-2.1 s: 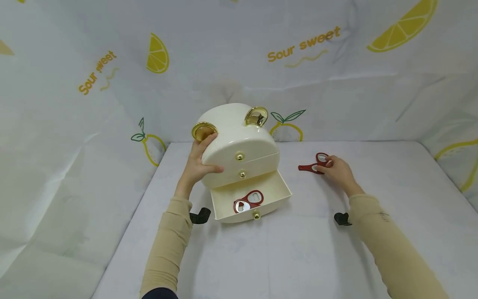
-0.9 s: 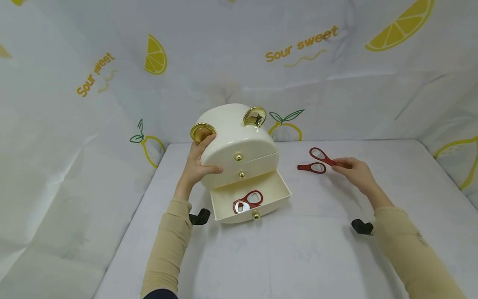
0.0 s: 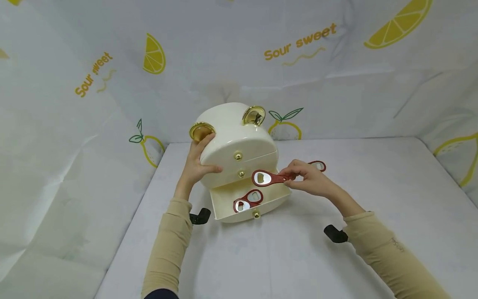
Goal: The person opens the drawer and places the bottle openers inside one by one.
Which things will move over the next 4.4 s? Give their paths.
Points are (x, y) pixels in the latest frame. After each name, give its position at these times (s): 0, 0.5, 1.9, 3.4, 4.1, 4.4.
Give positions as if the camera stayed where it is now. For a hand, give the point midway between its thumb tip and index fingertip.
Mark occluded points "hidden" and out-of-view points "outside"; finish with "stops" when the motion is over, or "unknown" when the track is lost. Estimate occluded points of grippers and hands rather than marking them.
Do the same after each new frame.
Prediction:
red bottle opener: (269, 179) (246, 190) (245, 202) stops
right hand: (289, 181) (265, 191) (258, 195) (316, 159) (325, 166) (325, 167)

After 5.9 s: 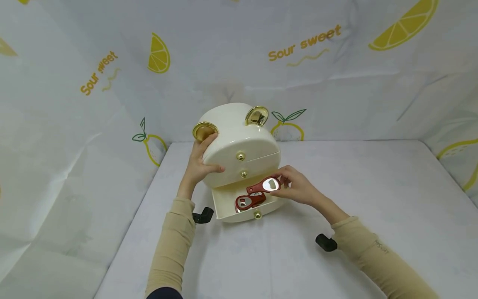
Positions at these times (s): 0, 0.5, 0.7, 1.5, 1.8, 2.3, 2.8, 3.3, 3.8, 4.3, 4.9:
red bottle opener: (265, 185) (252, 194) (252, 195) (249, 197) (249, 195) (249, 195) (249, 195) hidden hidden hidden hidden
cream drawer with gold knob: (252, 201) (252, 201) (252, 201) (252, 201) (252, 201) (252, 201) (250, 195) (246, 188) (243, 184) stops
right hand: (276, 187) (262, 194) (261, 195) (264, 192) (266, 206) (263, 219) (260, 211) (253, 196) (250, 189) stops

